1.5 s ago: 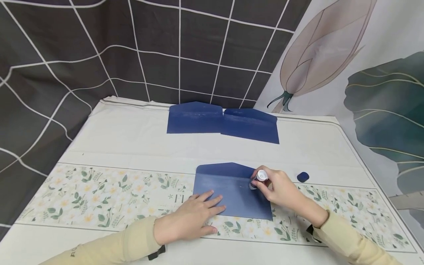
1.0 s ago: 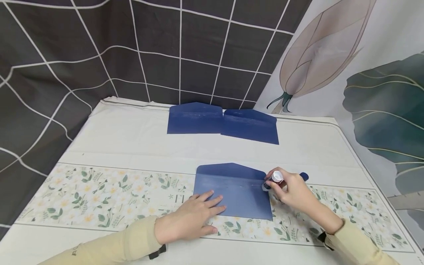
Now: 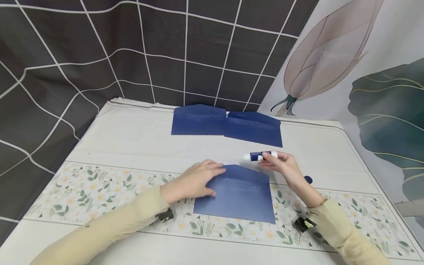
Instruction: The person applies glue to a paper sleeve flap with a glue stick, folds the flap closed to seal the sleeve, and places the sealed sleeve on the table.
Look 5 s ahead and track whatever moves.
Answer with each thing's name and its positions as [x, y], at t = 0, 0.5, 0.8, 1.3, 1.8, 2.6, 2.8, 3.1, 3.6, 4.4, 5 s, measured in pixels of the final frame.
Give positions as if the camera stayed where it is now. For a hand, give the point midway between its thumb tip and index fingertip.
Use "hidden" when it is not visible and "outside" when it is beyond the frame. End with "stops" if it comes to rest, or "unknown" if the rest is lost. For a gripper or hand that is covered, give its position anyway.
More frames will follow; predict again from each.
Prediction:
blue and white glue stick: [260, 156] [250, 157] [250, 159] [249, 168] [245, 172] [242, 175] [242, 176] [242, 176] [242, 176] [256, 176] [257, 175]
left hand: [224, 185] [223, 181] [223, 183] [223, 187] [229, 193] [235, 199] unknown
right hand: [266, 156] [254, 156] [255, 159] [254, 167] [250, 171] [247, 175] [247, 177] [247, 176] [246, 176] [262, 177] [263, 176]

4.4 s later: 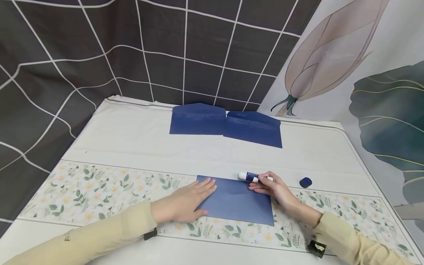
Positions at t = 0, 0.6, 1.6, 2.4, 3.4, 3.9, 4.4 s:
blue and white glue stick: [255, 177] [257, 176] [242, 180] [242, 180] [247, 179] [249, 177] [246, 176]
left hand: [215, 200] [217, 200] [233, 206] [232, 206] [215, 202] [222, 199] [234, 204]
right hand: [261, 178] [262, 177] [248, 180] [246, 181] [252, 180] [256, 178] [253, 176]

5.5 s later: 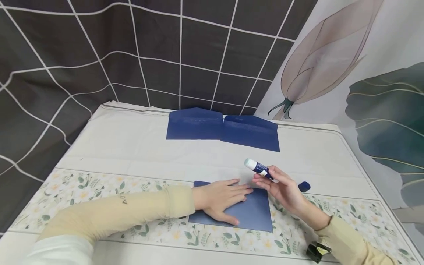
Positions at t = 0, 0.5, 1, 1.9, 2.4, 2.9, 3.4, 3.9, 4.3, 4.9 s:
blue paper envelope: [231, 206] [231, 206] [231, 206] [231, 206] [232, 206] [231, 205] [230, 203] [228, 198] stops
blue and white glue stick: [262, 170] [265, 172] [264, 171] [267, 170] [266, 170] [267, 171] [253, 177] [222, 181] [215, 182] [235, 183]
left hand: [246, 211] [262, 211] [262, 212] [264, 214] [257, 226] [216, 187] [213, 183] [209, 188] stops
right hand: [271, 173] [276, 175] [275, 175] [277, 174] [276, 174] [276, 172] [257, 176] [222, 183] [213, 184] [233, 186]

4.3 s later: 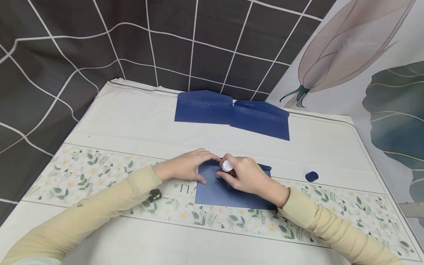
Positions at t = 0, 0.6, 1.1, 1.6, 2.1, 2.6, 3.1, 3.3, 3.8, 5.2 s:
blue and white glue stick: [225, 169] [245, 171] [259, 173] [274, 174] [258, 166] [216, 165] [217, 164] [226, 165] [247, 169] [250, 167]
right hand: [223, 171] [242, 173] [257, 174] [272, 174] [258, 165] [214, 167] [214, 168] [223, 168] [245, 171] [250, 168]

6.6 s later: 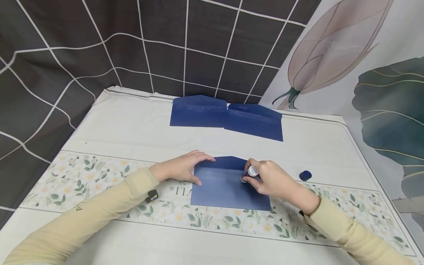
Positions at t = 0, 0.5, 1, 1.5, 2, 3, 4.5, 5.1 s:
blue and white glue stick: [250, 174] [266, 176] [280, 173] [277, 156] [245, 151] [237, 163] [236, 169] [246, 169]
left hand: [212, 173] [212, 173] [212, 173] [213, 171] [213, 177] [227, 188] unknown
right hand: [247, 176] [265, 177] [280, 172] [279, 156] [249, 153] [240, 165] [239, 170] [250, 171]

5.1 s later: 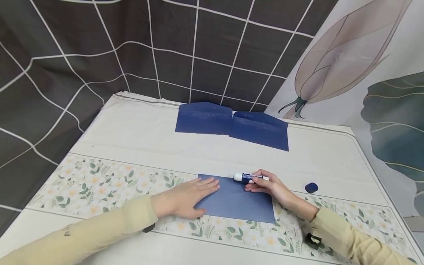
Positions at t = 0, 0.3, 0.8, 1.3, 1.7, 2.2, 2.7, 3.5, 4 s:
blue paper envelope: [235, 198] [235, 198] [237, 199] [238, 199] [238, 199] [237, 199] [223, 188] [150, 173] [149, 173]
blue and white glue stick: [250, 178] [258, 180] [262, 166] [253, 169] [252, 172] [278, 158] [288, 169] [296, 183] [294, 184]
left hand: [215, 200] [208, 199] [225, 197] [243, 203] [242, 202] [237, 193] [226, 180] [156, 159] [156, 153]
right hand: [254, 180] [262, 181] [272, 168] [261, 169] [260, 173] [286, 160] [298, 174] [305, 188] [303, 190]

